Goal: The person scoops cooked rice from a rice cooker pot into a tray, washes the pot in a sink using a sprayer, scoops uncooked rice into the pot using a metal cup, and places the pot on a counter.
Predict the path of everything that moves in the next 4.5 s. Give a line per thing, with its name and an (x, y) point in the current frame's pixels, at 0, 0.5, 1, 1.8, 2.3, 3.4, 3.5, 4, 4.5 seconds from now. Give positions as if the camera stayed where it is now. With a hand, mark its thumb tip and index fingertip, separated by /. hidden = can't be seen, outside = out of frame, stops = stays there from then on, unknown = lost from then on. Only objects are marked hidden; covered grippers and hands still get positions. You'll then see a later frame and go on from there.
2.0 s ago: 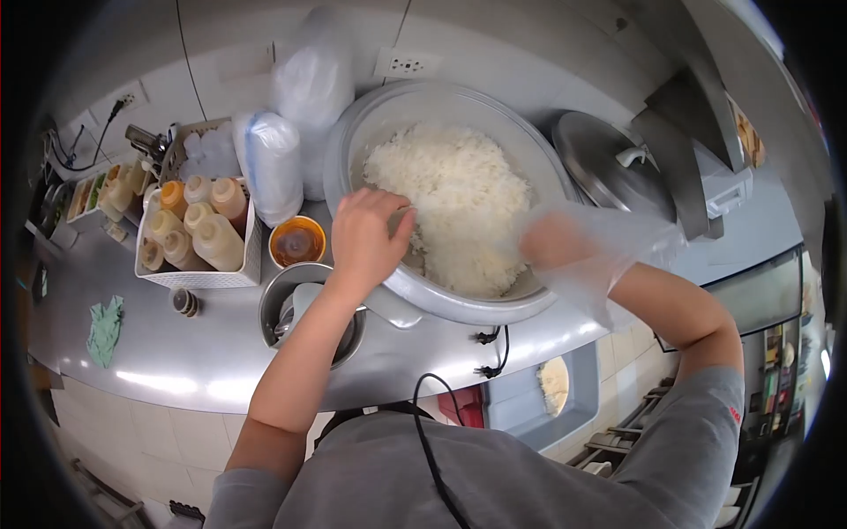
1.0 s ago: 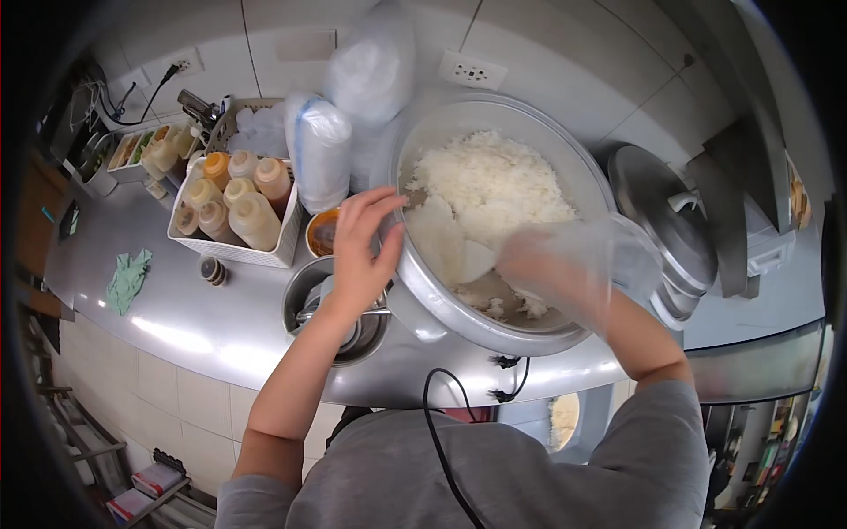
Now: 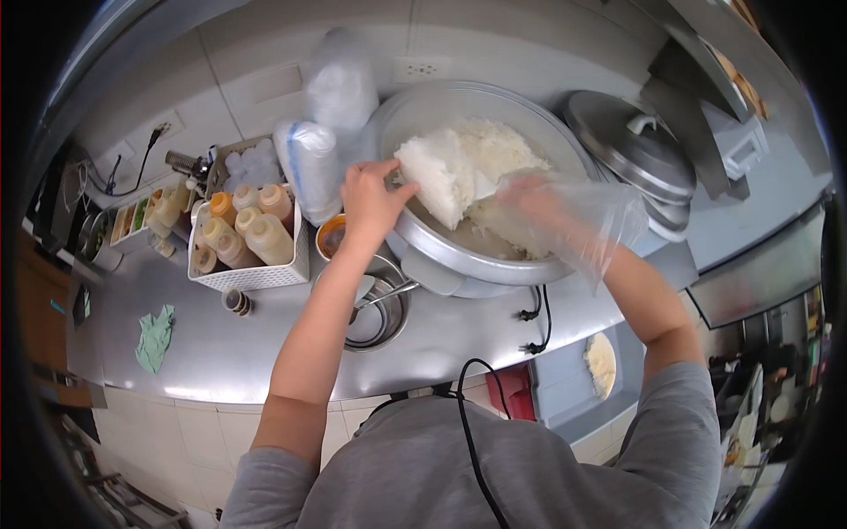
large metal rice cooker pot: (479, 183) (479, 183) (479, 183) (479, 183) (466, 177) (474, 147) (475, 153) (570, 227) (661, 328)
white plastic rice paddle: (487, 193) (653, 217) (677, 396) (675, 327) (668, 279) (741, 199) (756, 212) (801, 355) (746, 440)
wedge-shaped chunk of cooked rice: (438, 175) (582, 162) (638, 356) (584, 381) stops
large slab of cooked rice: (495, 153) (495, 153) (495, 153) (495, 153) (495, 153) (559, 119) (572, 128) (705, 264) (728, 378)
left hand: (412, 188)/(397, 166) (561, 173)/(551, 143) (644, 352)/(653, 337) (628, 301)/(629, 293) (380, 164)/(360, 179) outside outside outside/(526, 6) (768, 262)/(763, 262)
right hand: (515, 214)/(503, 207) (651, 228)/(645, 216) (651, 406)/(654, 394) (622, 383)/(625, 379) (634, 304)/(637, 295) (683, 209)/(678, 206) (698, 219)/(694, 215) (755, 341)/(754, 329) (694, 444)/(695, 436)

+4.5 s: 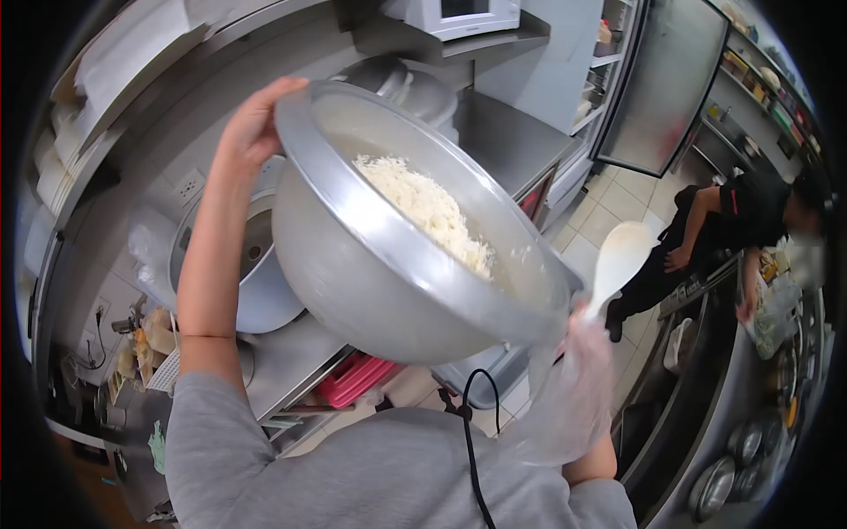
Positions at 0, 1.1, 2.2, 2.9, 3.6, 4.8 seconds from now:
large metal rice cooker pot: (417, 225) (454, 174) (451, 182) (450, 168) (455, 165) (460, 166)
white plastic rice paddle: (615, 271) (519, 213) (571, 244) stops
large slab of cooked rice: (426, 214) (478, 166) (451, 197) (484, 207) (471, 232) (481, 316)
left hand: (299, 79)/(301, 86) (455, 107)/(442, 88) (456, 118)/(447, 102) (457, 103)/(446, 89) (463, 105)/(457, 93) (466, 106)/(460, 93)
right hand: (570, 327)/(574, 313) (503, 278)/(493, 272) (450, 127)/(459, 101) (540, 195)/(523, 187) (520, 245)/(504, 247) (516, 292)/(511, 287)

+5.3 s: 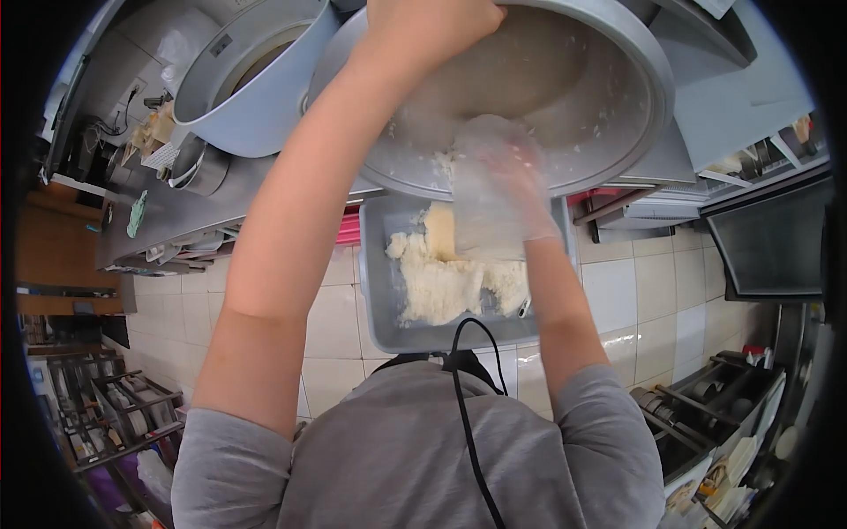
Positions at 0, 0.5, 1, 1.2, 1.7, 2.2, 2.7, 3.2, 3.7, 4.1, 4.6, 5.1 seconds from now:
large metal rice cooker pot: (500, 86) (494, 79) (520, 97) (526, 105) (571, 192) (736, 373) (733, 377) (728, 495) outside outside outside (181, 470)
left hand: outside outside (500, 13)/outside (506, 23)/outside (573, 86)/(589, 55) (805, 314)/(807, 290) (770, 332)/(773, 326) unknown
right hand: (492, 164)/(496, 151) (484, 250)/(494, 216) (543, 239)/(544, 234) (520, 266)/(522, 263) (541, 449)/(547, 447) (563, 490)/(565, 489) (601, 490)/(601, 491) (558, 525)/outside (478, 481)/(462, 481) (372, 358)/(362, 350) (280, 394)/(275, 386) (359, 287)/(362, 286)

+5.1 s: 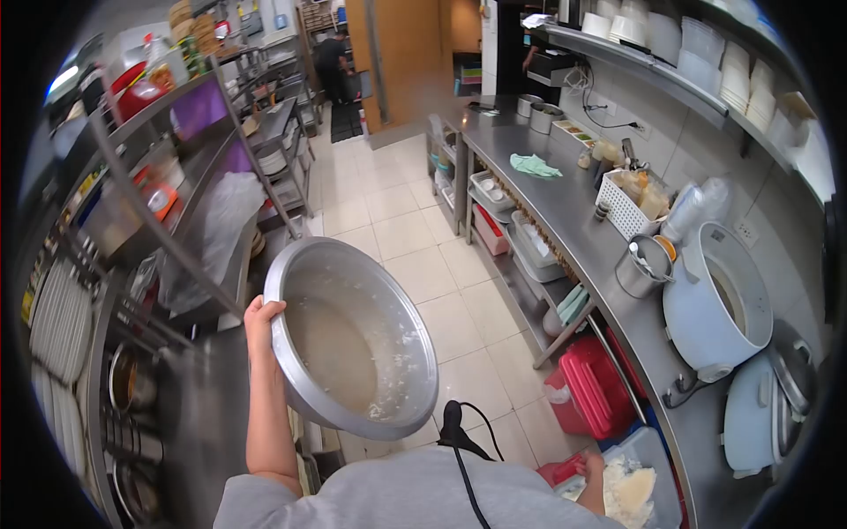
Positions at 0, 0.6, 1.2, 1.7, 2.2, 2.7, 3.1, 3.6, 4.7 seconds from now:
large metal rice cooker pot: (351, 339) (332, 198) (334, 136) (327, 120) (328, 88) (321, 77) (321, 73) (319, 68) (340, 50)
left hand: (281, 304)/(277, 305) (290, 183)/(288, 184) (302, 121)/(301, 122) (303, 107)/(303, 107) (314, 83)/(313, 82) (310, 75)/(308, 75) (311, 71)/(310, 71) (309, 66)/(308, 66) (332, 45)/(332, 45)
right hand: (585, 453)/(583, 454) (494, 194)/(498, 199) (543, 163)/(547, 164) (431, 120)/(444, 115) (422, 101)/(428, 100) (354, 98)/(356, 99) (387, 127)/(395, 130) (342, 86)/(344, 87) (358, 57)/(360, 57)

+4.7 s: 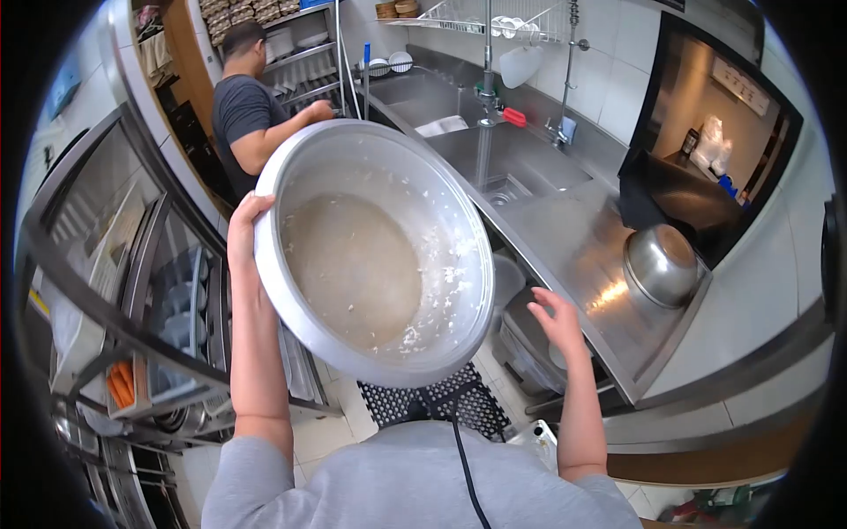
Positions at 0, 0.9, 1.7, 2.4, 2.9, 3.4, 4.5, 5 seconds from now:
large metal rice cooker pot: (373, 254) (414, 82) (457, 98) (454, 100) (449, 102) (448, 106) (447, 76) (458, 79)
metal sink sprayer: (488, 95) (488, 95) (482, 51) (480, 53) (481, 59) (471, 55) (464, 68) (484, 74)
left hand: (269, 196)/(272, 198) (384, 44)/(384, 49) (453, 67)/(453, 69) (446, 68)/(444, 69) (439, 72)/(435, 73) (434, 73)/(431, 75) (448, 52)/(442, 52) (462, 57)/(455, 56)
right hand: (533, 307)/(537, 291) (485, 93)/(508, 85) (498, 34)/(496, 40) (506, 35)/(499, 43) (498, 40)/(494, 50) (493, 39)/(488, 47) (477, 48)/(474, 55) (497, 53)/(494, 61)

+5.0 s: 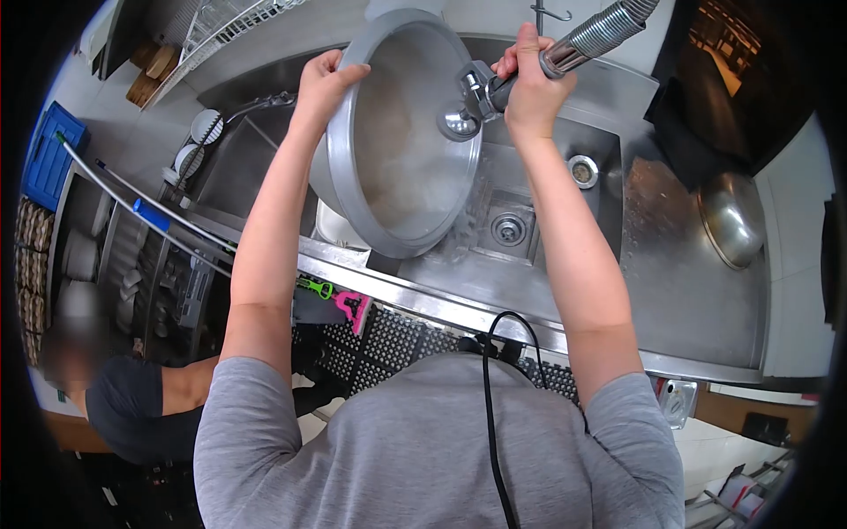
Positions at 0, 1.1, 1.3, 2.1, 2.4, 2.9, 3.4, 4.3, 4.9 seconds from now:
large metal rice cooker pot: (400, 132) (366, 125) (366, 126) (370, 122) (369, 124) (383, 119) (394, 118) (385, 118) (378, 109)
metal sink sprayer: (487, 95) (423, 85) (401, 113) (492, 65) (460, 111) (459, 165) (543, 203) (529, 78) (469, 79)
left hand: (367, 67)/(347, 78) (335, 82)/(319, 73) (349, 84)/(332, 72) (361, 79)/(345, 67) (357, 77)/(340, 68) (382, 75)/(365, 52) (394, 70)/(380, 44) (376, 76)/(361, 59) (367, 60)/(356, 46)
right hand: (524, 25)/(518, 53) (465, 13)/(461, 39) (435, 32)/(431, 63) (504, 10)/(503, 28) (479, 37)/(480, 62) (460, 80)/(472, 117) (543, 117)/(554, 151) (556, 15)/(557, 39) (523, 19)/(520, 48)

